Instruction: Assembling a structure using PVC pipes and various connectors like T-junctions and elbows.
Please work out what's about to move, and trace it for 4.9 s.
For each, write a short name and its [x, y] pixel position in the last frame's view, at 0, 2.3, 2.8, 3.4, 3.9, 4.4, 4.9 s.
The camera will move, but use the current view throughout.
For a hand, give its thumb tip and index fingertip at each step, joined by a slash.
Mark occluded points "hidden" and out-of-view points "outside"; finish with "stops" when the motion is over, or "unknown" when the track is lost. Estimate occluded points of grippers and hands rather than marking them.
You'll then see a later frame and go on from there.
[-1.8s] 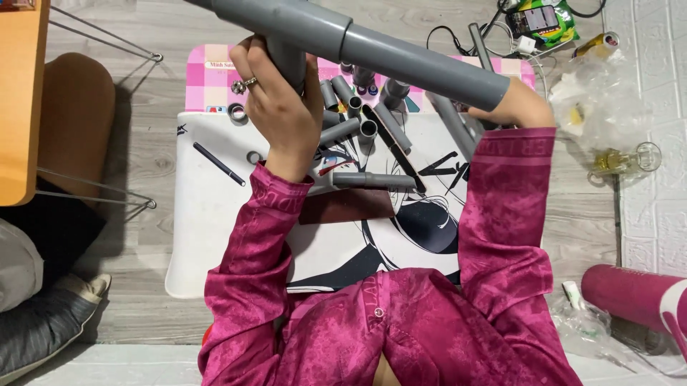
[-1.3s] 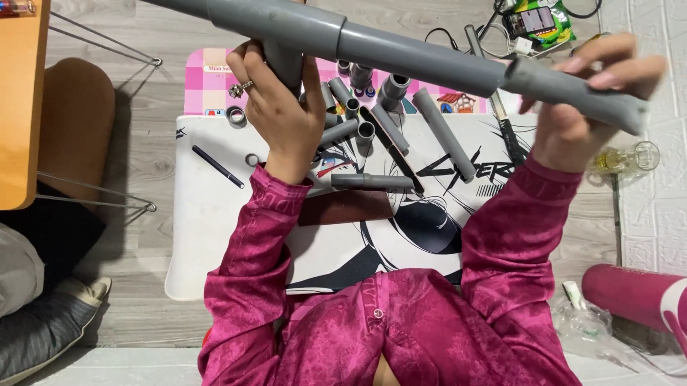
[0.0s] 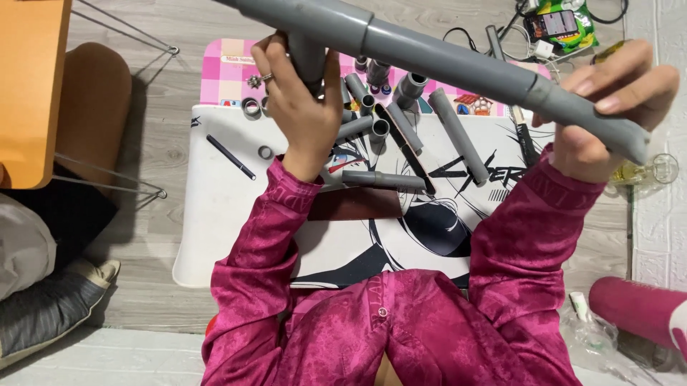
long gray PVC pipe assembly with T-junction and blue valve: [308, 21] [363, 90] [353, 112] [335, 116] [326, 112] [349, 120] [365, 135]
short gray pipe with flattened end: [590, 118] [613, 168] [618, 172] [636, 145] [640, 129] [656, 128] [670, 91]
left hand: [333, 57]/[285, 39] [333, 111]/[327, 83] [322, 109]/[348, 91] [323, 121]/[349, 123] [312, 117]/[336, 111] [338, 129]/[354, 128] [363, 147]/[371, 135]
right hand: [571, 137]/[609, 106] [580, 170]/[597, 137] [663, 177]/[640, 160] outside/[625, 136] [681, 138]/[614, 118] outside/[653, 92] [635, 49]/[627, 62]

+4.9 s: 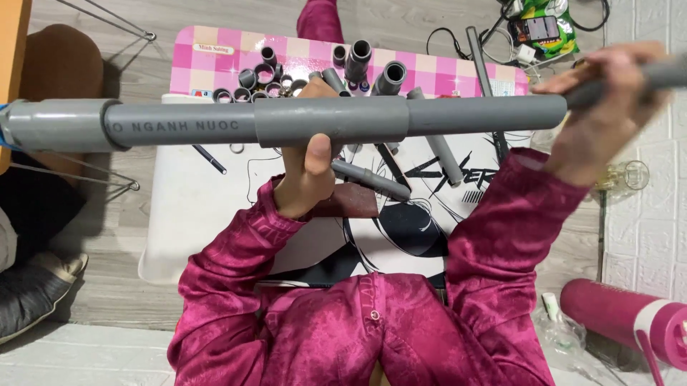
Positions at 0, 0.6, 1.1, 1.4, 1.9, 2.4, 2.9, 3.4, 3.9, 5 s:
long gray PVC pipe assembly with T-junction and blue valve: [331, 121] [331, 119] [372, 129] [387, 105] [373, 50] [302, 18] [328, 12] [333, 18] [344, 17] [233, 15]
short gray pipe with flattened end: [628, 84] [440, 132] stops
gray pipe piece with wide coupling: [389, 79] [389, 79] [389, 79] [389, 79] [389, 79] [389, 79] [389, 79] [389, 79] [406, 71] [394, 84]
gray stepped PVC end connector: hidden hidden hidden hidden hidden [149, 159] [175, 112] [160, 109] [178, 112] hidden
left hand: [325, 132]/[340, 122] [328, 132]/[340, 121] [371, 159]/[368, 155] [388, 165]/[384, 145] [360, 127]/[357, 100] [271, 62]/[249, 22] [240, 15]/outside [223, 10]/outside [249, 19]/outside [209, 9]/outside
right hand: [605, 47]/[597, 60] [467, 104]/[470, 80] [475, 174]/[490, 142] [503, 152]/[504, 141] [478, 122]/[492, 104] [389, 125]/[391, 115] [402, 78]/[397, 49] [401, 74]/[396, 54] [407, 78]/[417, 56] [395, 91]/[393, 46]

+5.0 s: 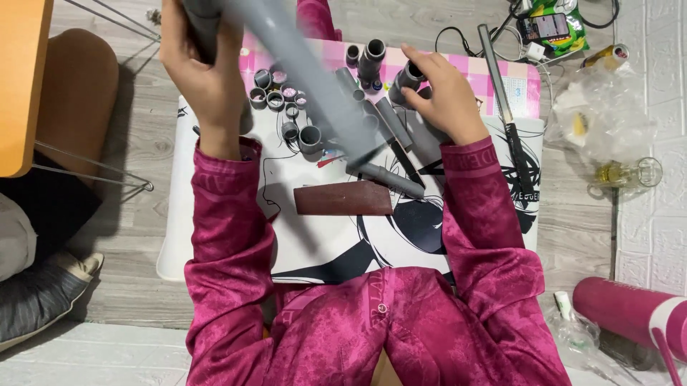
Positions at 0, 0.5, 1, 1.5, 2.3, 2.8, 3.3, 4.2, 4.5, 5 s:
long gray PVC pipe assembly with T-junction and blue valve: [252, 16] outside [222, 8] [401, 29] [493, 13] [463, 8] [395, 8] [454, 12] [653, 44] [637, 59]
gray stepped PVC end connector: hidden [320, 143] [351, 176] [420, 127] [481, 75] [456, 66] [453, 85] [430, 88] [431, 120] [431, 187]
left hand: [229, 11]/outside [254, 48]/[249, 23] [315, 83]/[307, 102] [318, 87]/[312, 19] [434, 82]/[420, 40] [482, 82]/outside [444, 79]/outside [446, 94]/[434, 16] [469, 141]/[501, 82] [477, 182]/[478, 184]
right hand: [405, 90]/[403, 46] [427, 62]/[424, 51] [336, 201]/[332, 192] [389, 150]/[394, 137] [453, 79]/[457, 67] [434, 79]/[449, 58] [445, 99]/[486, 26] [492, 62]/[491, 36] [617, 58]/[570, 41] [628, 65]/[623, 89]

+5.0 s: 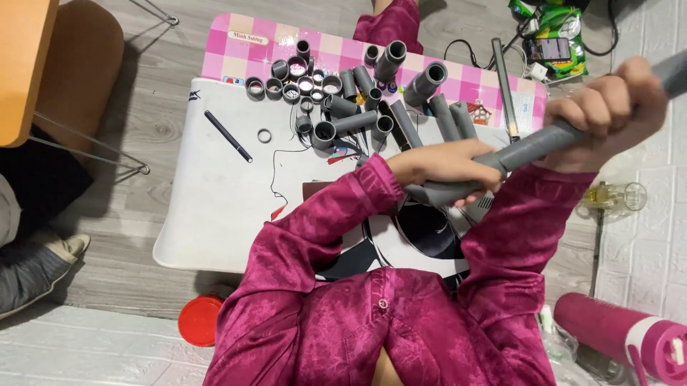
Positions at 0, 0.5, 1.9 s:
long gray PVC pipe assembly with T-junction and blue valve: [666, 80] [658, 132] [598, 60]
gray stepped PVC end connector: [456, 187] [500, 29] [416, 58]
left hand: [498, 186]/[497, 188] [514, 56]/[507, 13] [452, 118]/[467, 101]
right hand: [654, 86]/[645, 109] [670, 115]/[663, 123] [614, 65]/[577, 53]

